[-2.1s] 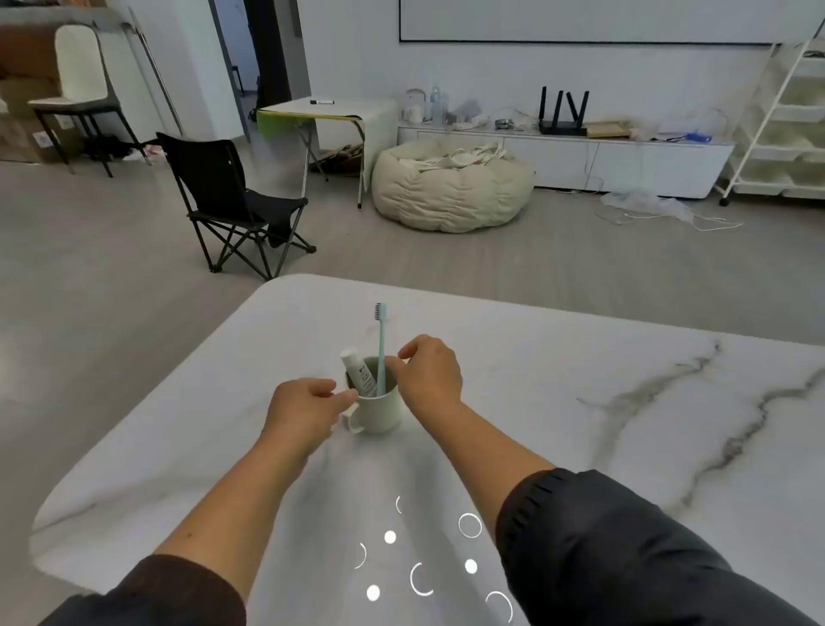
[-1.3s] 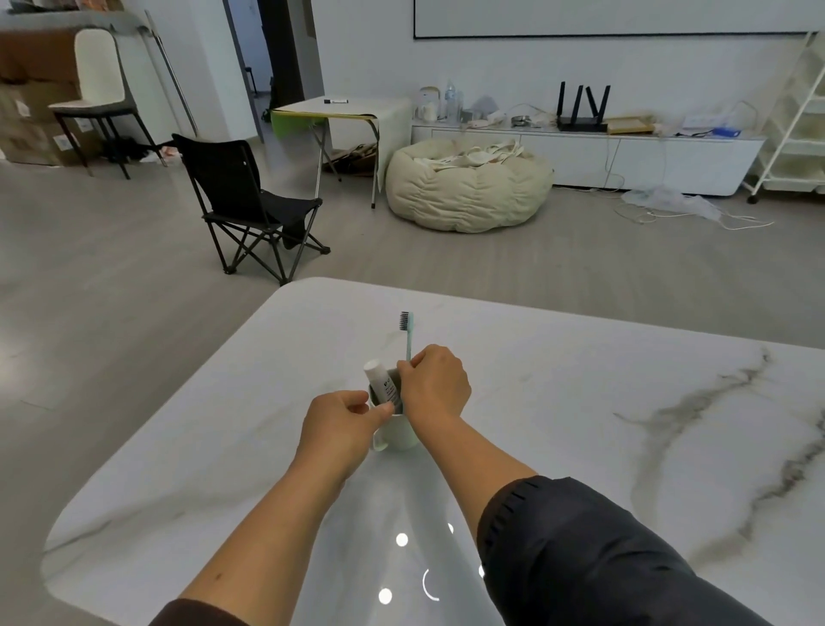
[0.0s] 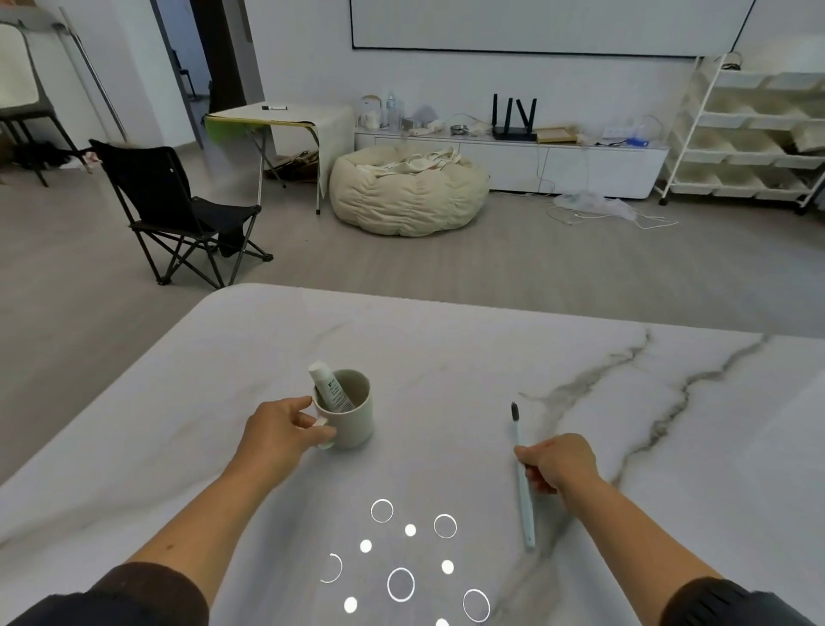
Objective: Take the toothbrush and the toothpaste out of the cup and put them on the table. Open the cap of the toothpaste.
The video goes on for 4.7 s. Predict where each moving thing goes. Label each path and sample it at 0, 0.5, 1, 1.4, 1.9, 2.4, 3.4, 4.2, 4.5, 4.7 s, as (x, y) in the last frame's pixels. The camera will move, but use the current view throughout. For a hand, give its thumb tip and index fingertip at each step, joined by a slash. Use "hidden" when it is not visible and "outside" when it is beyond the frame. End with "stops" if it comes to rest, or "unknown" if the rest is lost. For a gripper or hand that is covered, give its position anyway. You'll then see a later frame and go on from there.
white toothpaste tube: (333, 392) (330, 392) (330, 393) (329, 383) (367, 341) (475, 415) (466, 427) (461, 429) (456, 427) (451, 422)
small white toothpaste cap: (318, 370) (315, 368) (315, 368) (311, 355) (344, 296) (478, 347) (515, 419) (505, 418) (500, 414) (499, 412)
left hand: (334, 430)/(310, 397) (334, 379)/(321, 375) (336, 375)/(325, 370) (333, 359)/(321, 357) (363, 305)/(357, 295) (498, 367)/(495, 361) (549, 465)/(496, 436) (515, 443)/(488, 460) (519, 452)/(478, 461) (502, 442)/(475, 458)
right hand: (517, 457)/(528, 466) (517, 458)/(530, 471) (541, 451)/(551, 474) (546, 448)/(554, 468) (556, 413)/(557, 426) (491, 432)/(494, 429) (520, 387)/(523, 431) (503, 398)/(526, 429) (503, 409)/(503, 420) (507, 404)/(503, 414)

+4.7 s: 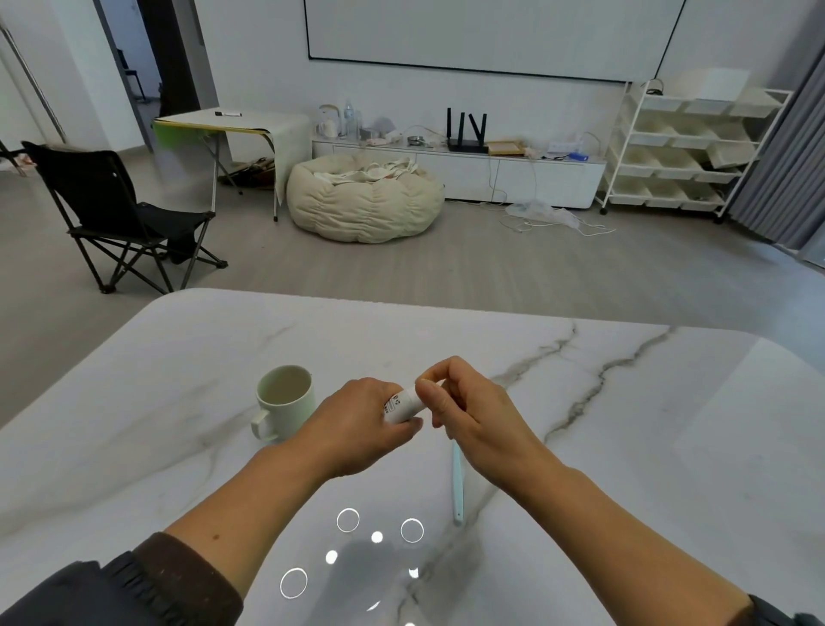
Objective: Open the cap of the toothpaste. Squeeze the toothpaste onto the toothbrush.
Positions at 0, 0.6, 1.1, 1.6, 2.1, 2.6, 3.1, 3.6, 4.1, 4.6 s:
light blue toothbrush: (456, 463) (456, 463) (456, 463) (456, 463) (456, 463) (456, 463) (456, 463) (455, 458) (447, 443) (453, 436)
white toothpaste tube: (392, 412) (392, 419) (388, 419) (391, 425) (393, 431) (379, 421) (362, 409) (354, 401) (347, 398) (350, 378)
small white toothpaste cap: (423, 394) (423, 405) (420, 403) (421, 412) (428, 420) (480, 431) (509, 466) (513, 466) (513, 466) hidden
left hand: (421, 418)/(396, 432) (423, 430)/(394, 432) (424, 431)/(394, 426) (427, 439)/(395, 433) (430, 448)/(391, 445) (427, 444)/(370, 435) (407, 419)/(361, 424) (401, 410)/(364, 414) (398, 404)/(339, 414) (373, 375)/(337, 391)
right hand: (417, 381)/(418, 392) (419, 397)/(415, 399) (415, 407)/(411, 394) (411, 405)/(410, 400) (411, 433)/(410, 391) (474, 436)/(484, 411) (504, 468)/(517, 442) (449, 459)/(465, 463) (452, 463)/(456, 470) (453, 451)/(457, 471)

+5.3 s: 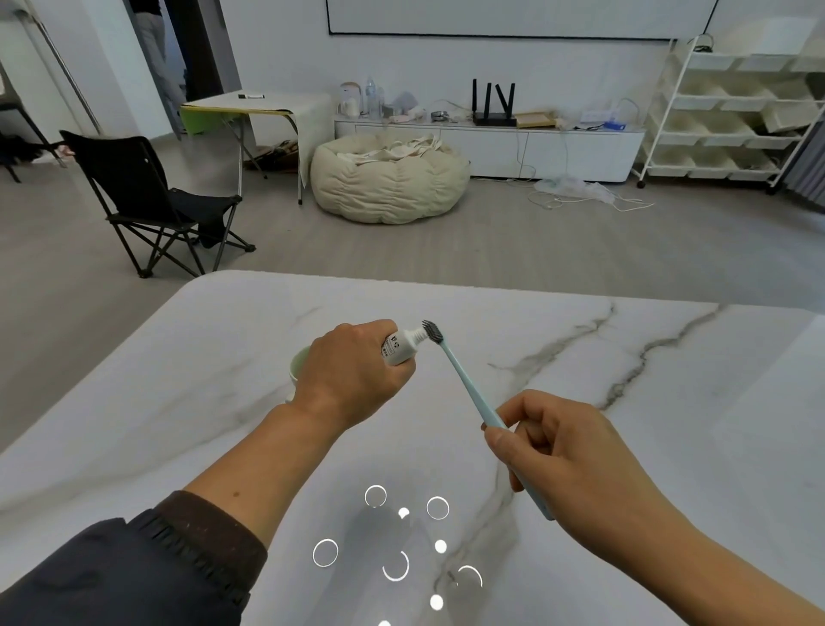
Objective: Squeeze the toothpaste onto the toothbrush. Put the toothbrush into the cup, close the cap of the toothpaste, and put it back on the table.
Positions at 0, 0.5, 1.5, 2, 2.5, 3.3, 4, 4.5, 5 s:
light blue toothbrush: (487, 413) (487, 413) (486, 414) (486, 415) (498, 395) (448, 407) (308, 332) (319, 344) (333, 345)
white toothpaste tube: (391, 350) (391, 349) (389, 349) (388, 352) (382, 352) (335, 330) (210, 333) (247, 338) (317, 347)
left hand: (410, 348)/(380, 363) (410, 348)/(382, 363) (407, 347)/(380, 364) (408, 351)/(375, 365) (402, 350)/(371, 363) (367, 324)/(331, 345) (251, 321)/(209, 354) (287, 328)/(243, 355) (352, 338)/(315, 360)
right hand: (487, 426)/(494, 444) (487, 424)/(491, 438) (486, 425)/(493, 442) (487, 425)/(492, 442) (497, 401)/(487, 415) (451, 423)/(445, 433) (327, 328)/(328, 342) (330, 352)/(340, 353) (504, 422)/(530, 406)

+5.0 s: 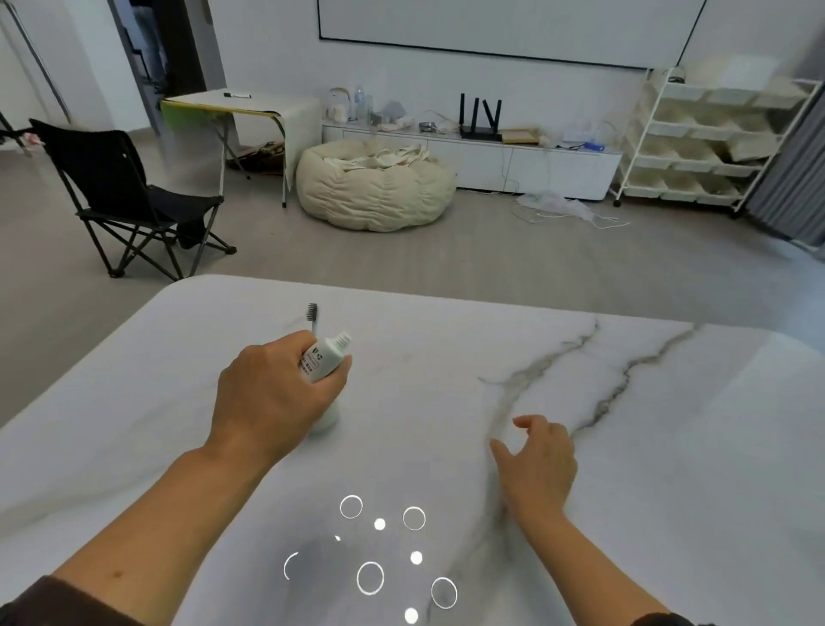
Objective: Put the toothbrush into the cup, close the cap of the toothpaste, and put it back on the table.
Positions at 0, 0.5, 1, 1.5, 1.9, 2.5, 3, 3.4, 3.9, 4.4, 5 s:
white toothpaste tube: (313, 365) (391, 394) (413, 399) (446, 416) (446, 422) (447, 432) (441, 425) (446, 423) (448, 424) (451, 422) (471, 447)
small white toothpaste cap: (536, 465) (537, 465) (512, 422) (515, 412) (513, 416) (499, 425) (490, 417) (498, 417) (498, 417) (501, 413) (510, 406)
left hand: (349, 356)/(310, 379) (424, 389)/(384, 416) (447, 396)/(411, 416) (473, 418)/(454, 425) (464, 424)/(447, 422) (465, 434)/(449, 439) (462, 426)/(442, 429) (462, 424)/(447, 421) (470, 424)/(453, 417) (472, 424)/(455, 423) (499, 452)/(489, 440)
right hand: (494, 439)/(520, 423) (530, 469)/(544, 463) (503, 434)/(511, 424) (501, 423)/(507, 404) (494, 423)/(498, 403) (489, 433)/(486, 403) (481, 419)/(482, 405) (479, 425)/(479, 399) (482, 425)/(479, 402) (483, 415)/(480, 397) (505, 396)/(491, 403)

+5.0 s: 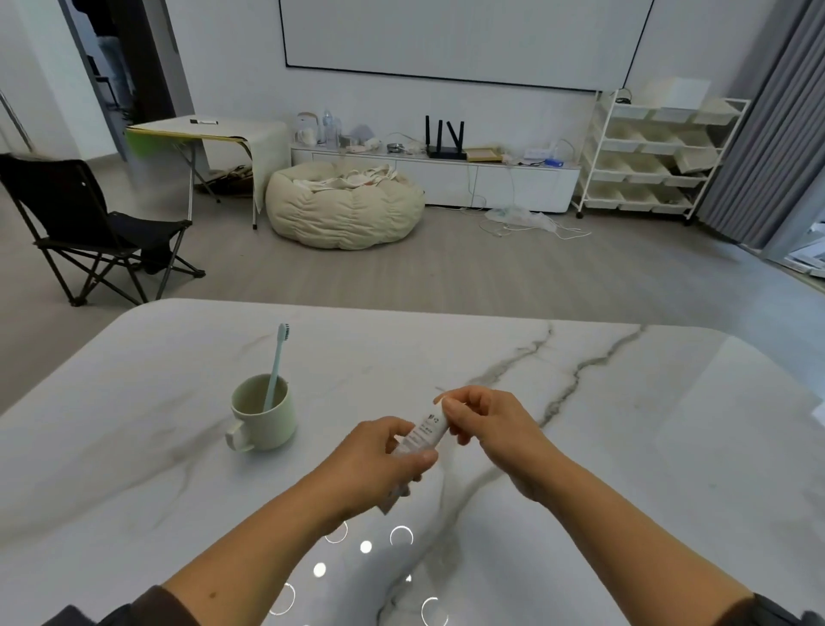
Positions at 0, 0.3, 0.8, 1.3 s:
white toothpaste tube: (412, 450) (396, 450) (389, 450) (384, 457)
small white toothpaste cap: (442, 408) (404, 403) (387, 416) (388, 417)
left hand: (437, 453)/(430, 443) (396, 456)/(404, 435) (394, 462)/(374, 442) (387, 470)/(366, 471)
right hand: (444, 400)/(433, 407) (462, 403)/(457, 408) (484, 413)/(478, 414) (491, 415)/(485, 415)

